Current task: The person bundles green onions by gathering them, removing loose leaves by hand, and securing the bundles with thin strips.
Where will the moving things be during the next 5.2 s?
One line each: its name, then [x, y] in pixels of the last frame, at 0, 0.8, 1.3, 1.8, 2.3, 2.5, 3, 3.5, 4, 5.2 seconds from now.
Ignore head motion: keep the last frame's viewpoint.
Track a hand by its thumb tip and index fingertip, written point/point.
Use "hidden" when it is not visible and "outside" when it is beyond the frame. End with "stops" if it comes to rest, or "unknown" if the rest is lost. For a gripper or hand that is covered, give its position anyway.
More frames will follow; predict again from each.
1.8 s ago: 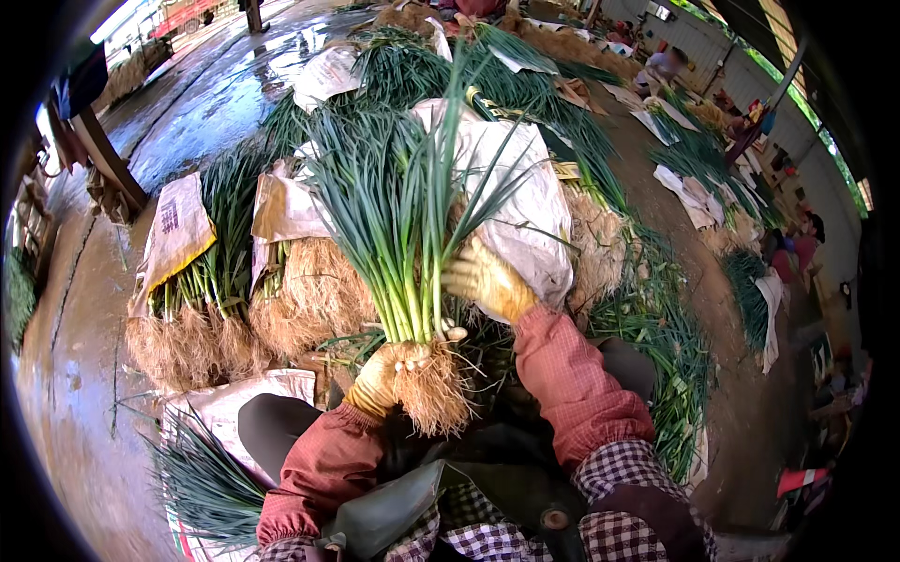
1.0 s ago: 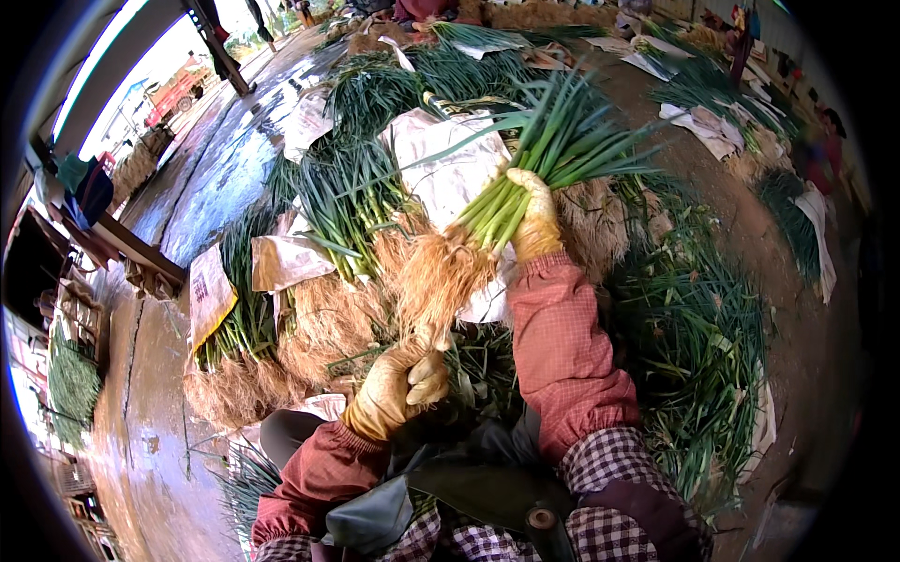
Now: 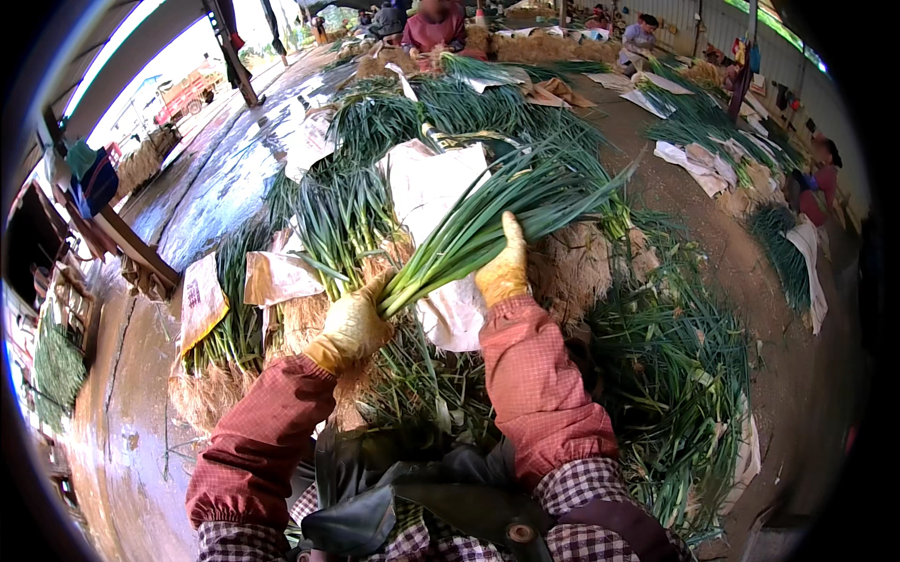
large bunch of green onions: [471, 232] [402, 268] [395, 260] [372, 259] [315, 276] [283, 271] [274, 269] [137, 475] [270, 513] [247, 494]
heap of loose leaf scraps: [429, 382] [429, 382] [429, 382] [429, 382] [429, 382] [429, 382] [429, 382] [429, 382] [343, 387] [609, 349]
left hand: [387, 318]/[389, 271] [340, 345]/[341, 310] [340, 338]/[346, 319] [301, 329]/[312, 303] [240, 357]/[256, 324] [212, 367]/[226, 326] [194, 375]/[212, 329] [168, 515]/[153, 500] [342, 520]/[321, 538] [397, 353]/[396, 351]
right hand: [510, 213]/[494, 210] [432, 262]/[432, 240] [338, 369]/[348, 366] [446, 270]/[426, 295] [467, 275]/[470, 278] [473, 270]/[464, 273] [456, 271]/[451, 272] [447, 327]/[456, 338] [404, 432]/[386, 420] [648, 356]/[653, 356]

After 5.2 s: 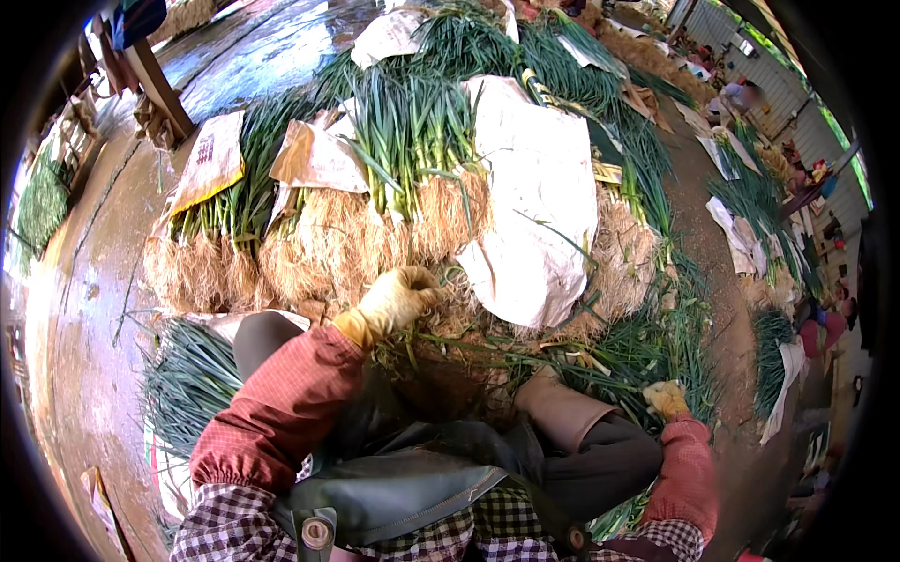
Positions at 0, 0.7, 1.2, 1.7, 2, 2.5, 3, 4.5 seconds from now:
small bunch of green onions: [418, 162] [380, 142] [368, 173] [357, 177] [351, 186] [362, 205] [382, 205] [374, 227]
left hand: [432, 296]/[430, 293] [379, 266]/[382, 261] [385, 251]/[390, 248] [396, 258]/[402, 265] [372, 258]/[392, 268] [397, 300]/[401, 293] [405, 309]/[403, 291] [418, 314]/[427, 315]
right hand: [644, 390]/[645, 391] [428, 186]/[433, 178] [417, 256]/[422, 244] [483, 163]/[492, 140] [382, 263]/[376, 253] [386, 253]/[385, 263] [406, 280]/[406, 249] [431, 276]/[428, 280]

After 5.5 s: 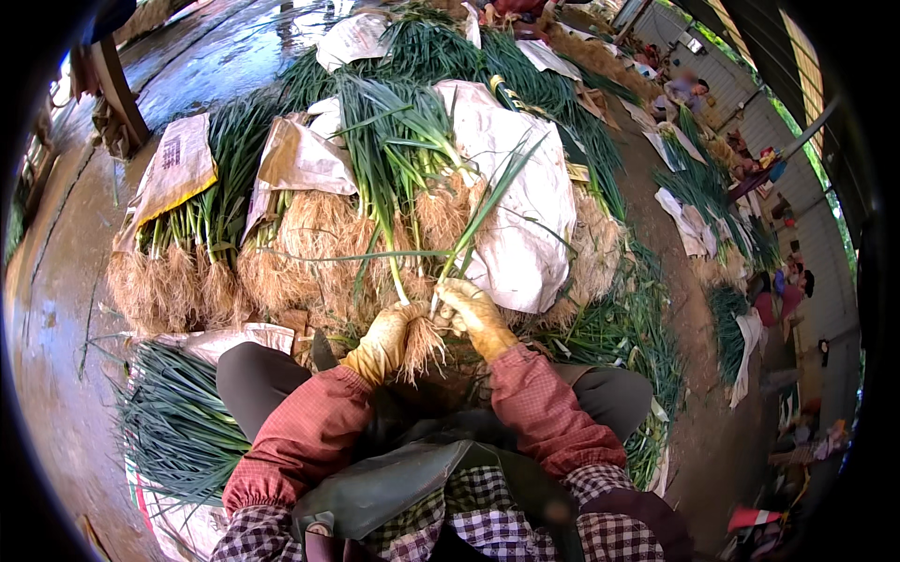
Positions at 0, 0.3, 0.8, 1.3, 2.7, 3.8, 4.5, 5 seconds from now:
small bunch of green onions: [387, 232] [389, 224] [394, 214] [389, 190] [394, 211] [392, 221] [378, 220] [401, 229]
left hand: [423, 306]/[431, 308] [430, 319]/[424, 312] [424, 312]/[431, 313] [396, 256]/[400, 274] [434, 294]/[434, 280] [427, 307]/[424, 295] [409, 293]/[407, 292] [428, 317]/[433, 313]
right hand: [453, 278]/[453, 280] [435, 263]/[455, 250] [438, 281]/[433, 286] [479, 189]/[486, 189] [462, 219]/[455, 228] [413, 247]/[403, 250] [433, 277]/[446, 263] [434, 262]/[428, 262]

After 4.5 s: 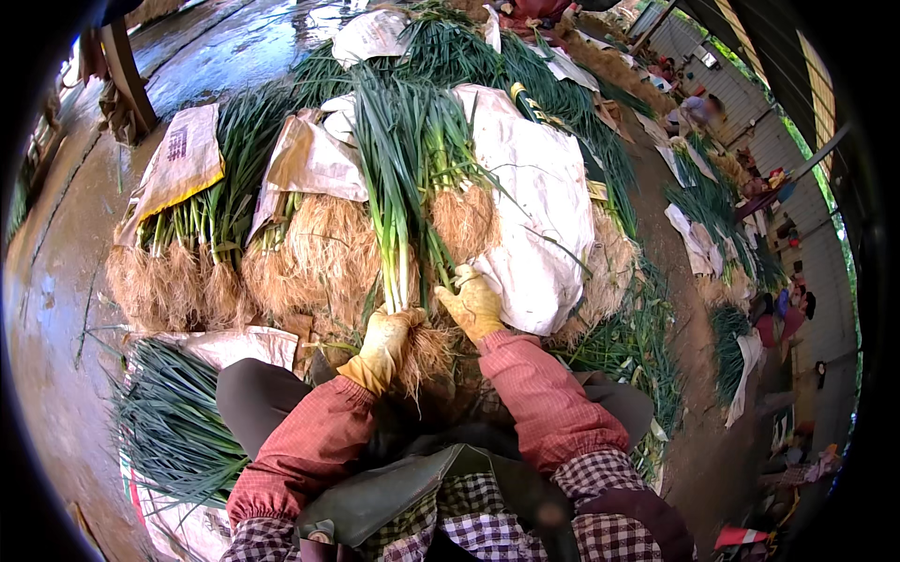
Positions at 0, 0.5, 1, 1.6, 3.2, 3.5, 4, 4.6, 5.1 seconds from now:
small bunch of green onions: [394, 232] [417, 243] [408, 245] [401, 244] [410, 207] [389, 218] [390, 228] [395, 244] [400, 209]
long wilted onion leaf: hidden hidden hidden hidden [524, 158] [563, 236] [563, 236] [618, 281] [570, 268]
left hand: [423, 309]/[420, 308] [442, 336]/[446, 331] [435, 337]/[431, 321] [416, 326]/[416, 315] [431, 293]/[437, 293] [411, 290]/[419, 293] [405, 299]/[414, 302] [423, 309]/[432, 302] [428, 299]/[433, 291]
right hand: [446, 292]/[459, 278] [449, 278]/[443, 278] [446, 305]/[438, 304] [422, 320]/[423, 320] [486, 196]/[488, 194] [434, 291]/[431, 294] [457, 351]/[455, 356] [639, 299]/[632, 290] [447, 222]/[459, 208]

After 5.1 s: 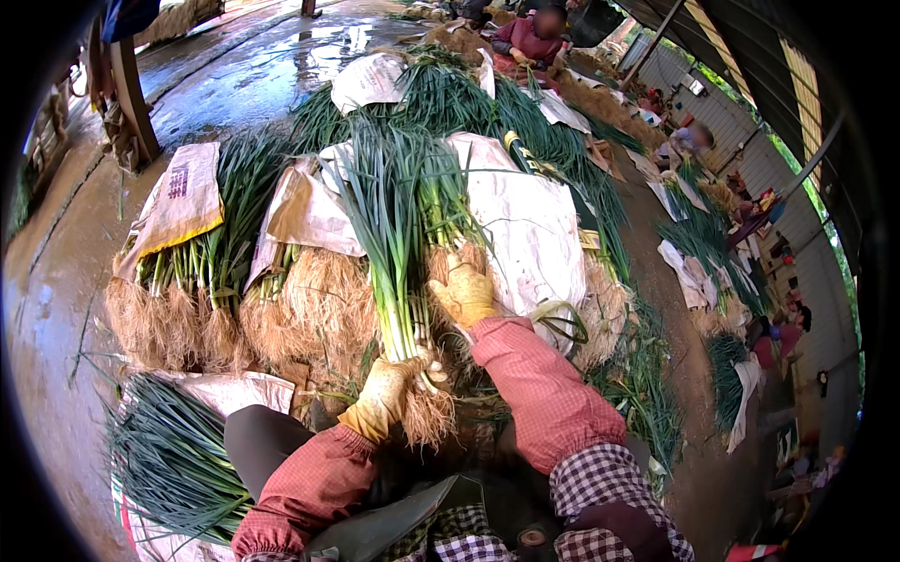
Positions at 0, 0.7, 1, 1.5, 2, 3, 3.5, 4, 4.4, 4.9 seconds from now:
small bunch of green onions: [394, 267] [404, 288] [409, 281] [406, 285] [403, 292] [414, 295] [414, 305] [405, 310] [418, 315] [416, 315]
left hand: [423, 356]/[427, 347] [424, 373]/[421, 361] [430, 371]/[422, 355] [424, 379]/[418, 367] [416, 372]/[421, 369] [431, 385]/[441, 381] [435, 396]/[441, 394] [429, 396]/[434, 390] [440, 394]/[445, 389] [426, 372]/[438, 375]
right hand: [441, 276]/[452, 262] [441, 331]/[443, 326] [442, 332]/[456, 335] [433, 327]/[452, 324] [534, 284]/[525, 288] [432, 380]/[431, 381] [446, 337]/[433, 344] [447, 421]/[452, 410] [447, 373]/[446, 368] [434, 393]/[436, 388]

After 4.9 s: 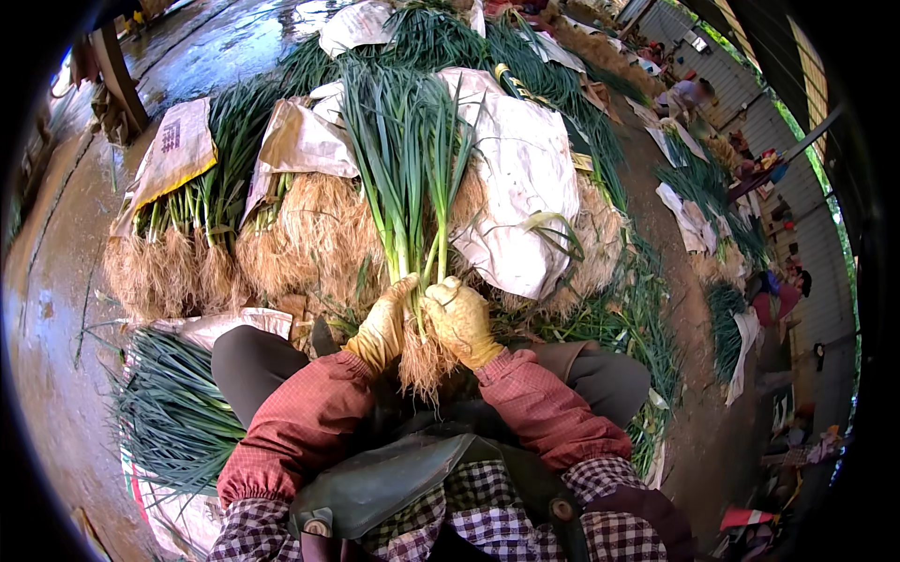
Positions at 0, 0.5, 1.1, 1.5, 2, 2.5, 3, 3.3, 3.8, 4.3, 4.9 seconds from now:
small bunch of green onions: [408, 225] [415, 214] [400, 187] [386, 198] [389, 199] [393, 207] [398, 207] [384, 198] [389, 206] [387, 215] [392, 215]
thin green onion: hidden hidden hidden hidden [462, 168] [499, 139] stops
pair of slender green onions: hidden hidden hidden hidden hidden hidden [425, 199] [430, 186] [460, 178] stops
left hand: [419, 282]/[432, 286] [439, 299]/[442, 294] [435, 277]/[441, 272] [405, 272]/[407, 268] [403, 279]/[411, 267] [415, 282]/[413, 272] [418, 283]/[419, 280] [415, 270]/[419, 267] [412, 284]/[415, 281] [407, 290]/[412, 292] [415, 292]/[424, 287]
right hand: [427, 303]/[430, 299] [465, 252]/[460, 255] [482, 166]/[481, 160] [417, 286]/[415, 288] [451, 220]/[441, 214] [410, 265]/[421, 265] [432, 255]/[423, 258] [438, 216]/[436, 226] [412, 245]/[406, 250] [413, 297]/[422, 303] [426, 229]/[418, 232]

